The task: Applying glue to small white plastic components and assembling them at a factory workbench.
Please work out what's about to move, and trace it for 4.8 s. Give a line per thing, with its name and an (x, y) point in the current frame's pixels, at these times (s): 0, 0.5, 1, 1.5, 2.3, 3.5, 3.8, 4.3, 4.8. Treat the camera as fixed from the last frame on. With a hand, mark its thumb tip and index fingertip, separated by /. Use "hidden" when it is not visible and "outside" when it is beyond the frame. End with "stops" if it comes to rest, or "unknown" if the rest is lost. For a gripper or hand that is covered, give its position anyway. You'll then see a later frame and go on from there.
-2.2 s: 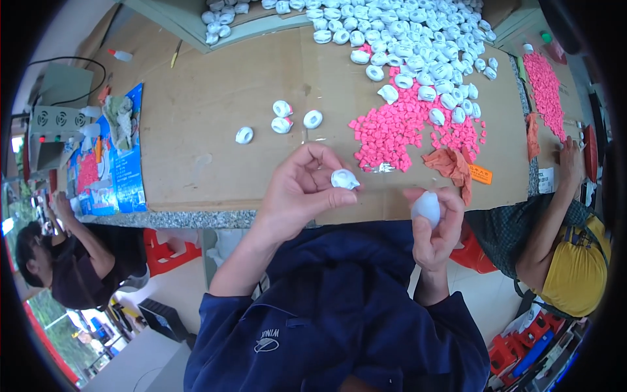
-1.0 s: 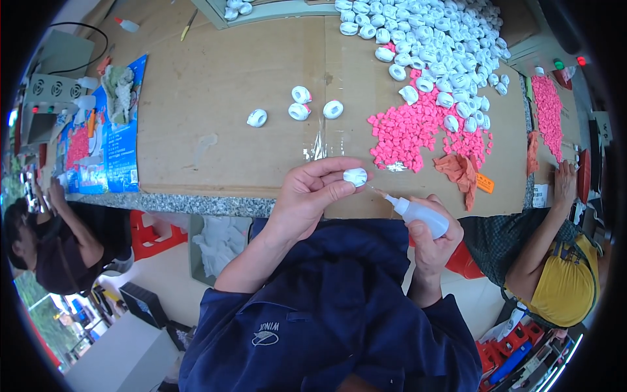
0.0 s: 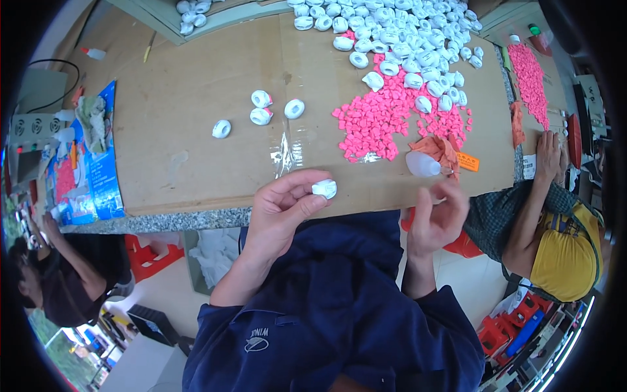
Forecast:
orange cloth: (439, 151) (439, 151) (439, 151) (439, 151) (439, 151) (387, 229) (423, 224) (452, 158) (452, 158)
white plastic component: (324, 189) (324, 192) (330, 197) (339, 197) (351, 202) (362, 215) (359, 206) (359, 204) (262, 164)
small pink piece: hidden (349, 171) (340, 196) (348, 197) (358, 201) (362, 205) (364, 206) (364, 204) (271, 163)
left hand: (321, 201)/(324, 174) (321, 203)/(317, 181) (330, 208)/(326, 186) (337, 205)/(338, 185) (347, 207)/(351, 186) (359, 220)/(364, 199) (352, 210)/(358, 190) (351, 209)/(357, 189) (281, 175)/(267, 156)
right hand: (414, 187)/(429, 176) (358, 176)/(360, 168) (352, 202)/(353, 190) (353, 199)/(355, 190) (484, 176)/(485, 168) (381, 214)/(383, 205) (423, 207)/(427, 200) (463, 166)/(483, 152) (416, 176)/(440, 160)

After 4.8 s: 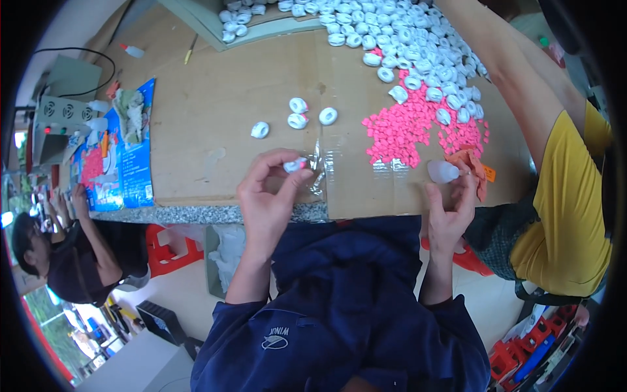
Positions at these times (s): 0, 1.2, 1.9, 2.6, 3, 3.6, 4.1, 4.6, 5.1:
translucent glue bottle: (443, 172) (440, 172) (433, 166) (431, 177) (415, 177) (413, 178) (393, 171) (379, 166) (360, 170)
white plastic component: (294, 165) hidden (172, 93) stops
bunch of white plastic components: hidden hidden hidden hidden (293, 1) (329, 15) (313, 84) (326, 115) (318, 116)
left hand: (311, 175)/(299, 157) (247, 112)/(233, 102) (258, 238)/(264, 240) (248, 228)/(245, 231) (276, 51)/(270, 36) (355, 30)/(355, 6) (351, 103)/(352, 83) (356, 148)/(361, 116) (287, 115)/(290, 86)
right hand: (436, 184)/(458, 168) (429, 172)/(437, 159) (425, 171)/(431, 158) (420, 182)/(429, 168) (402, 178)/(414, 165) (401, 178)/(416, 169) (387, 177)/(399, 163) (371, 170)/(381, 156) (353, 174)/(359, 158)

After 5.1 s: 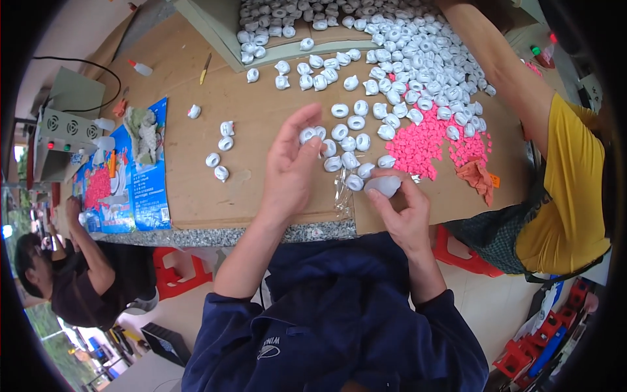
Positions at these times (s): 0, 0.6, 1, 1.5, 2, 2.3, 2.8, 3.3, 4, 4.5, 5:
translucent glue bottle: (383, 186) (368, 192) (388, 199) (404, 222) (403, 221) (402, 221) (405, 218) (398, 198) (374, 186) stops
white plastic component: hidden (319, 177) (329, 185) (339, 200) (341, 200) (341, 199) (341, 199) (337, 212) (351, 223) (352, 225) (358, 223)
white plastic component: hidden (302, 194) (305, 200) (313, 211) (313, 211) (314, 211) (312, 211) (310, 224) (323, 232) (325, 234) (329, 234)
left hand: (317, 137)/(317, 109) (314, 177)/(323, 165) (327, 192)/(324, 174) (340, 212)/(336, 191) (343, 210)/(339, 190) (343, 212)/(338, 190) (342, 212)/(337, 191) (341, 224)/(334, 200) (349, 233)/(351, 211) (350, 234)/(353, 213) (357, 231)/(359, 208)
right hand: (376, 191)/(381, 175) (363, 202)/(363, 186) (379, 204)/(384, 182) (387, 230)/(396, 203) (388, 228)/(395, 204) (387, 226)/(394, 204) (390, 225)/(397, 203) (389, 205)/(400, 182) (435, 177)/(439, 162) (417, 209)/(417, 198) (405, 206)/(406, 194)

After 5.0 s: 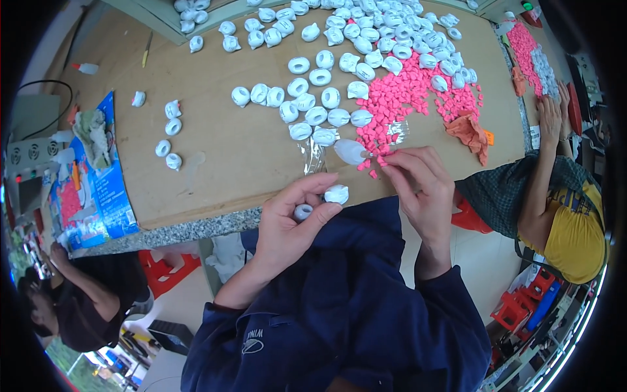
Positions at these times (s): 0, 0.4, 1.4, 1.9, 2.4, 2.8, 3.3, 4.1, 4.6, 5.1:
translucent glue bottle: (351, 152) (351, 152) (351, 152) (366, 157) (386, 201) (383, 213) (384, 209) (351, 157) (346, 155) (346, 155)
white plastic component: (336, 195) (340, 190) (339, 199) (287, 161) (293, 157) stops
white plastic component: (304, 212) (306, 208) (304, 215) (260, 178) (284, 181) (300, 187) (299, 186) (307, 196) (319, 201) (337, 203)
small pink piece: (381, 161) (373, 171) (348, 200) (290, 154) stops
small pink piece: hidden hidden hidden hidden hidden hidden hidden hidden (371, 173) (353, 212)
left hand: (337, 205)/(336, 178) (340, 200)/(333, 180) (339, 210)/(339, 192) (285, 189)/(273, 156) (283, 190)/(279, 159) (298, 199)/(293, 172) (298, 199)/(292, 171) (307, 207)/(304, 181) (319, 212)/(316, 187) (334, 215)/(334, 190)
right hand: (390, 170)/(390, 158) (390, 173)/(392, 162) (354, 199)/(356, 191) (362, 167)/(377, 147) (371, 212)/(384, 173) (364, 229)/(370, 188) (365, 222)/(370, 186) (349, 170)/(358, 143) (381, 178)/(383, 169) (360, 213)/(364, 200)

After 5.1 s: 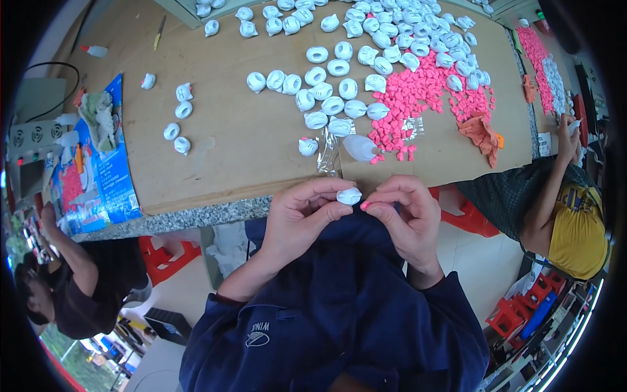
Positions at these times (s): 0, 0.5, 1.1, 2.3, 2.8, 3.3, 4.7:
translucent glue bottle: (361, 148) (361, 148) (361, 148) (424, 192) (408, 196) (407, 195) (435, 139)
white plastic component: (349, 196) (354, 201) (343, 195) (234, 115) stops
white plastic component: (340, 127) (340, 127) (340, 127) (339, 152) (337, 163) (335, 162) (360, 186)
small pink piece: (364, 206) (363, 201) (353, 195) (241, 110) stops
left hand: (344, 208)/(346, 183) (353, 211)/(356, 188) (344, 208)/(343, 187) (337, 165)/(338, 144) (339, 176)/(339, 153) (333, 175)/(334, 151) (353, 198)/(358, 175)
right hand: (371, 207)/(376, 194) (367, 201)/(371, 195) (365, 197)/(372, 186) (410, 199)/(419, 164) (393, 204)/(397, 173) (390, 204)/(397, 175) (382, 196)/(382, 187)

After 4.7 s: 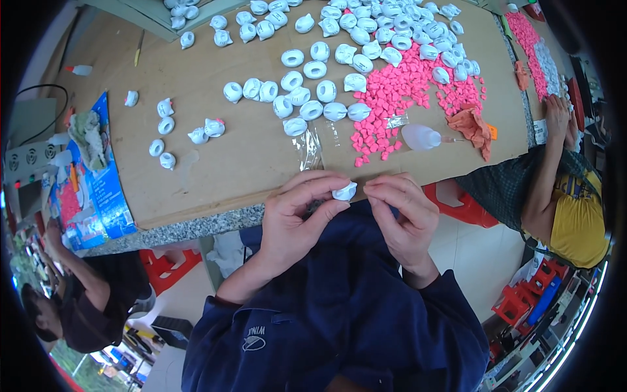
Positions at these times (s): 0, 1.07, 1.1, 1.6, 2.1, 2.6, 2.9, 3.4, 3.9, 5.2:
translucent glue bottle: (421, 137) (421, 137) (421, 137) (421, 137) (425, 181) (397, 199) (392, 197) (394, 199) (433, 138) (433, 138)
white plastic component: (344, 192) (351, 201) (350, 200) (310, 174) (270, 148) stops
white plastic component: (295, 126) (295, 126) (295, 126) (295, 126) (310, 148) (316, 168) (318, 170) (314, 169) (326, 185) (350, 200)
left hand: (340, 203)/(344, 179) (349, 206)/(352, 193) (348, 207)/(351, 193) (288, 151)/(277, 126) (310, 162)/(308, 146) (316, 177)/(312, 142) (320, 179)/(316, 143) (316, 178)/(311, 143) (326, 199)/(325, 173) (351, 211)/(355, 190)
right hand: (371, 199)/(369, 191) (362, 195)/(364, 189) (361, 195)/(363, 189) (429, 162)/(455, 148) (414, 192)/(433, 158) (378, 209)/(390, 180) (374, 208)/(383, 179) (378, 209)/(386, 182) (426, 148)/(439, 131) (359, 200)/(364, 189)

